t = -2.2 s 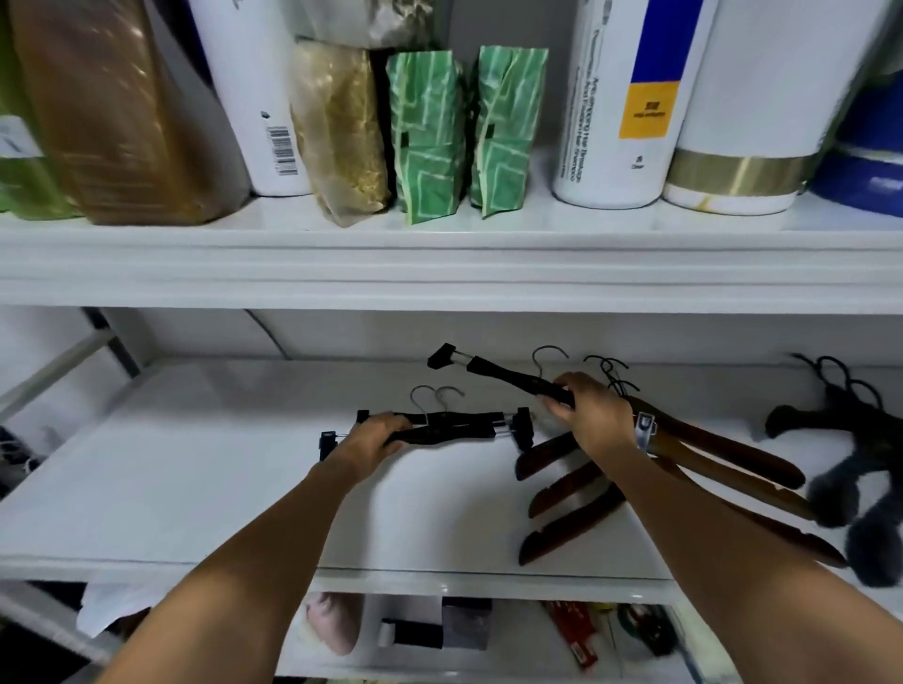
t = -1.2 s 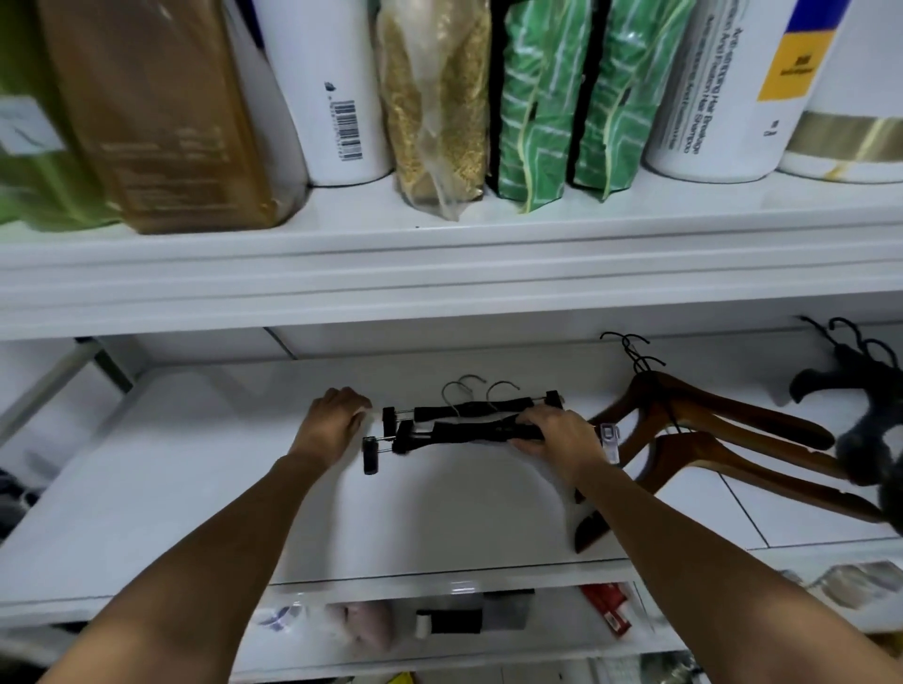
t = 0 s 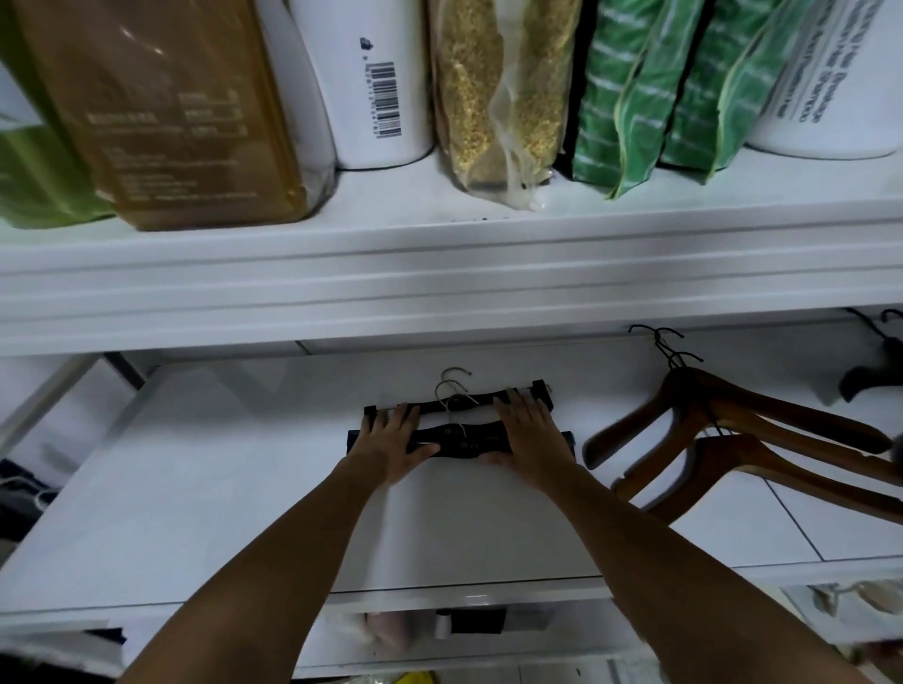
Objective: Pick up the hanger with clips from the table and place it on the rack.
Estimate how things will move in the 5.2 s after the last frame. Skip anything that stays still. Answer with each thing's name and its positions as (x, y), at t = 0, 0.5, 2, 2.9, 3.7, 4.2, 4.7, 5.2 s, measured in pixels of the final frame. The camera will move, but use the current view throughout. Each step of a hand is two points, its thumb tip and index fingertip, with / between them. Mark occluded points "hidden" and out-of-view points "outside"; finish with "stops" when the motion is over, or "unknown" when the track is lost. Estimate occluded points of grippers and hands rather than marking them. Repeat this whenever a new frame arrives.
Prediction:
black clip hanger: (459, 448) (466, 432) (468, 448) hidden hidden hidden hidden hidden
black clip hanger: (460, 434) (469, 419) (470, 430) hidden hidden hidden hidden hidden
left hand: (434, 442)/(416, 403) (446, 424)/(432, 395) (505, 383)/(508, 347) outside unknown
right hand: (480, 451)/(498, 392) (493, 431)/(517, 385) (565, 401)/(571, 362) outside unknown

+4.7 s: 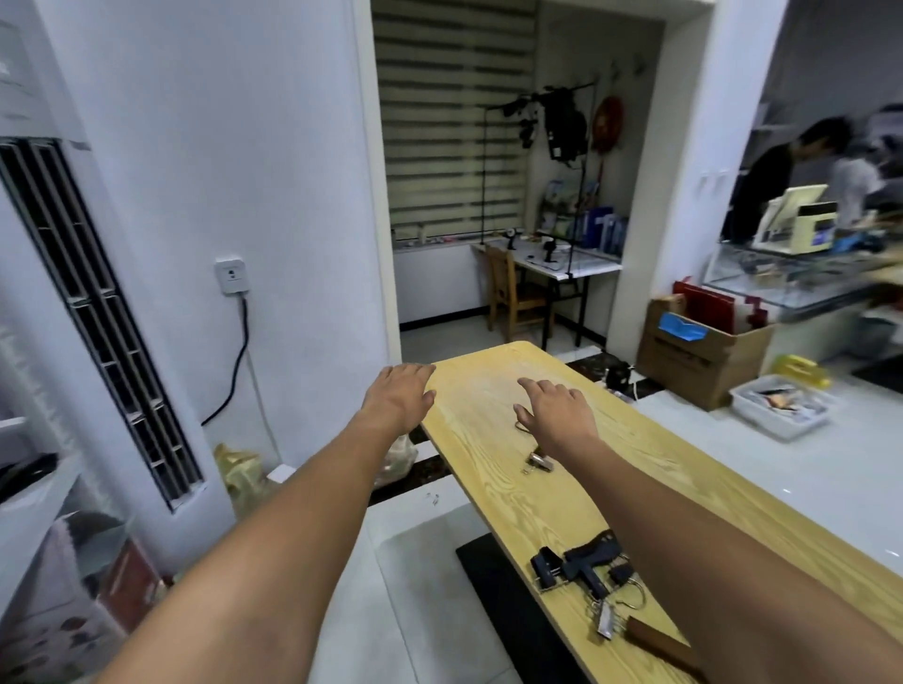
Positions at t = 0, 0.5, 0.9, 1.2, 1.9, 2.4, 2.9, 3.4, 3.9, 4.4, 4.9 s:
black clip hanger with gold lettering: (586, 550) (586, 550) (586, 550) (586, 550) (586, 550) (586, 550) (592, 558) (595, 564) (583, 544) (529, 528) (529, 535)
left hand: (433, 386)/(432, 359) (522, 420)/(525, 396) (544, 440)/(544, 417) (557, 442)/(554, 419) (623, 504)/(617, 484) (617, 527)/(625, 516) (596, 529)/(612, 518) (607, 537)/(612, 521) (600, 518)/(598, 506) (547, 498)/(551, 480) (543, 491)/(569, 495)
right hand: (517, 400)/(522, 374) (612, 448)/(622, 423) (636, 461)/(643, 438) (653, 458)/(653, 436) (700, 500)/(691, 483) (697, 518)/(689, 501) (673, 526)/(664, 515) (666, 530)/(656, 521) (658, 533)/(652, 523) (655, 532)/(657, 529) (656, 537)/(660, 530)

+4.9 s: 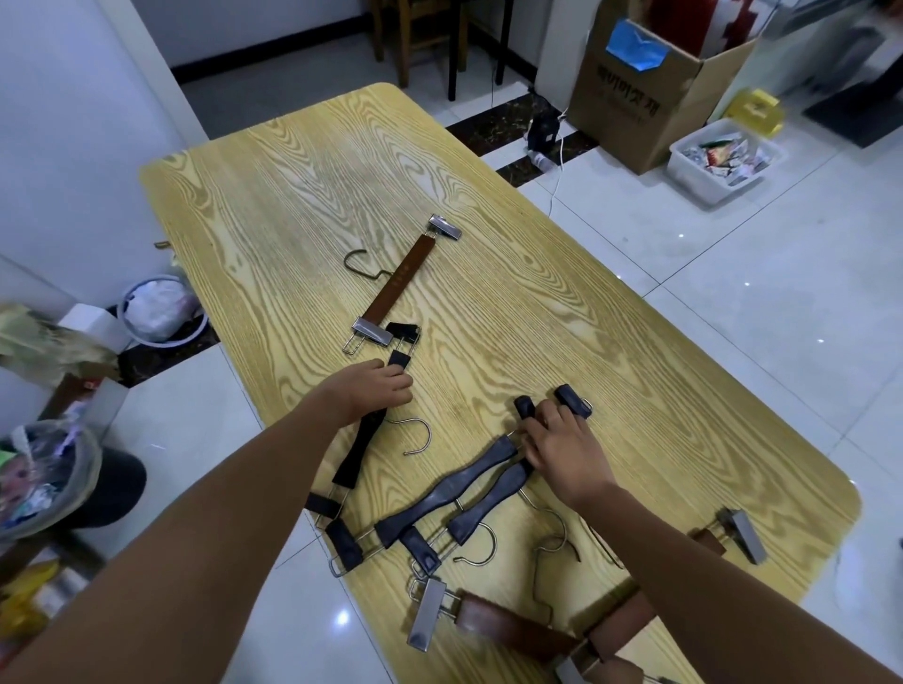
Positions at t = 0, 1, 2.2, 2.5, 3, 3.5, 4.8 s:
black clip hanger with gold lettering: (371, 420) (363, 386) (363, 363) (368, 364) (355, 319) (220, 260) hidden
black clip hanger: (504, 485) (504, 485) (511, 477) (524, 476) (592, 370) (385, 174) hidden
left hand: (368, 392)/(411, 388) (358, 377)/(366, 363) (360, 368)/(365, 337) (360, 368)/(366, 341) (344, 328)/(339, 303) (198, 271)/(184, 240) unknown
right hand: (527, 447)/(534, 438) (521, 442)/(527, 433) (482, 491)/(509, 500) (501, 487)/(522, 501) (591, 401)/(600, 392) (388, 191)/(417, 174) unknown

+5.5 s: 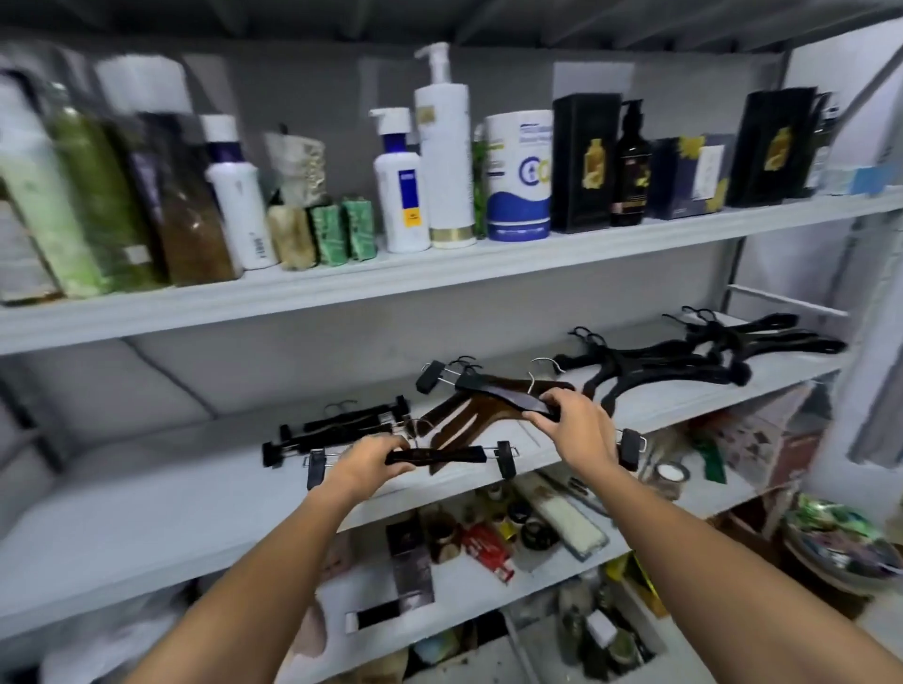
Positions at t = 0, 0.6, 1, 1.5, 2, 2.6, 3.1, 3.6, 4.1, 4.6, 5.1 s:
black clip hanger with gold lettering: (413, 456) (324, 459) (328, 450) (340, 450) (336, 451) (336, 451) (329, 449) (327, 436) (329, 426) stops
black clip hanger: (529, 402) (436, 390) (417, 381) (400, 387) (364, 417) (339, 462) (336, 464) (334, 451) stops
left hand: (415, 464)/(408, 452) (326, 470)/(319, 459) (327, 458)/(324, 447) (339, 456)/(335, 444) (269, 435)/(268, 430) (314, 454)/(312, 437) (313, 460)/(315, 444) (314, 445)/(315, 435) (316, 438)/(315, 429) (327, 420)/(325, 395) (366, 375)/(372, 349)
right hand: (524, 406)/(541, 401) (430, 394)/(446, 389) (413, 385)/(425, 384) (399, 393)/(410, 389) (375, 421)/(385, 413) (343, 466)/(352, 452) (342, 473)/(355, 434) (339, 443)/(364, 421) (337, 439)/(362, 413) (362, 414)/(367, 382) (389, 380)/(393, 348)

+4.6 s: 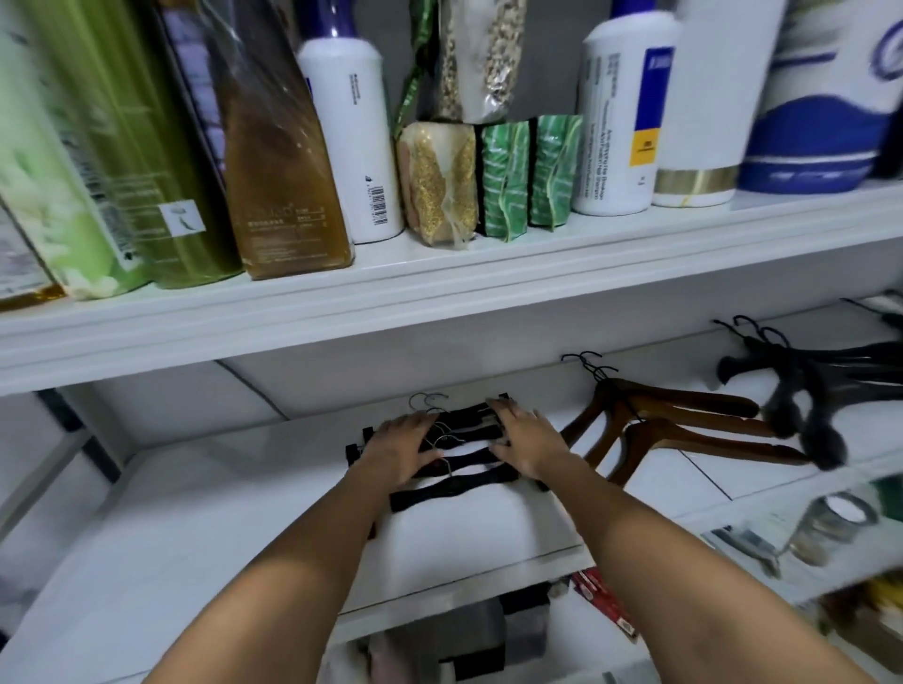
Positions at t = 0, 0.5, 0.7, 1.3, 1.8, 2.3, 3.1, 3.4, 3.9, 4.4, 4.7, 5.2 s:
left hand: (440, 449)/(433, 410) (524, 408)/(522, 363) (600, 421)/(598, 371) outside outside unknown
right hand: (488, 442)/(489, 395) (563, 418)/(561, 366) (629, 439)/(635, 379) outside unknown

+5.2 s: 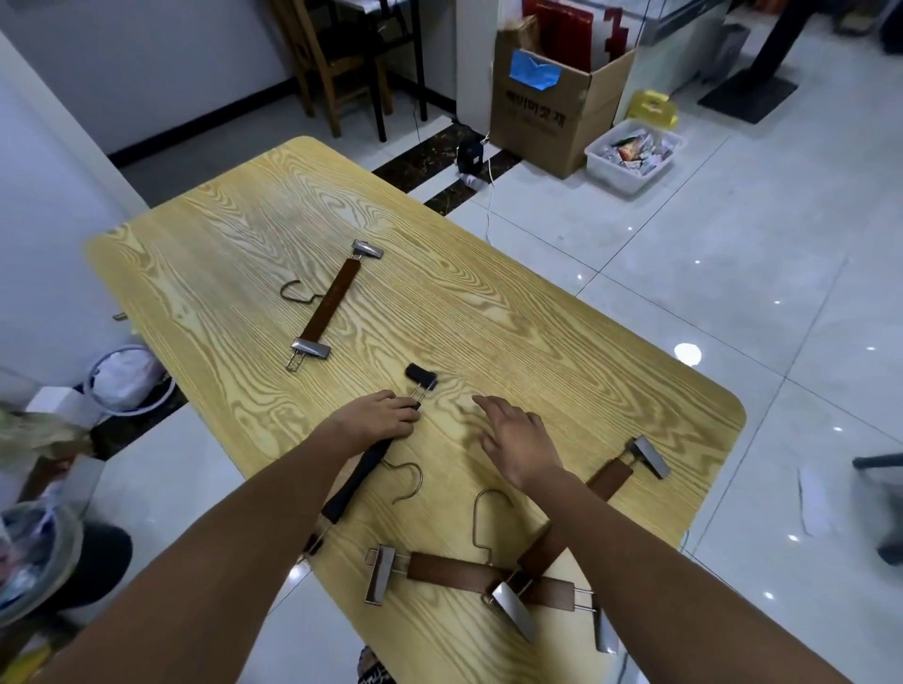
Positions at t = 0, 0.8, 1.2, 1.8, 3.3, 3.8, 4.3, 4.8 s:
black clip hanger: (371, 458) (313, 476) (251, 475) (187, 387) (227, 330) (140, 302) outside outside
brown wooden clip hanger: (332, 299) (332, 299) (332, 299) (332, 299) (336, 285) (220, 186) (6, 147) outside
left hand: (386, 424)/(418, 422) (265, 475)/(283, 454) (222, 477)/(225, 451) (155, 387)/(145, 379) (201, 328)/(199, 322) (105, 307)/(103, 289) outside outside
right hand: (481, 429)/(474, 390) (382, 414)/(381, 378) (326, 377)/(326, 341) (283, 316)/(284, 283) (332, 286)/(340, 271) (205, 193)/(235, 174) outside/(49, 134) outside

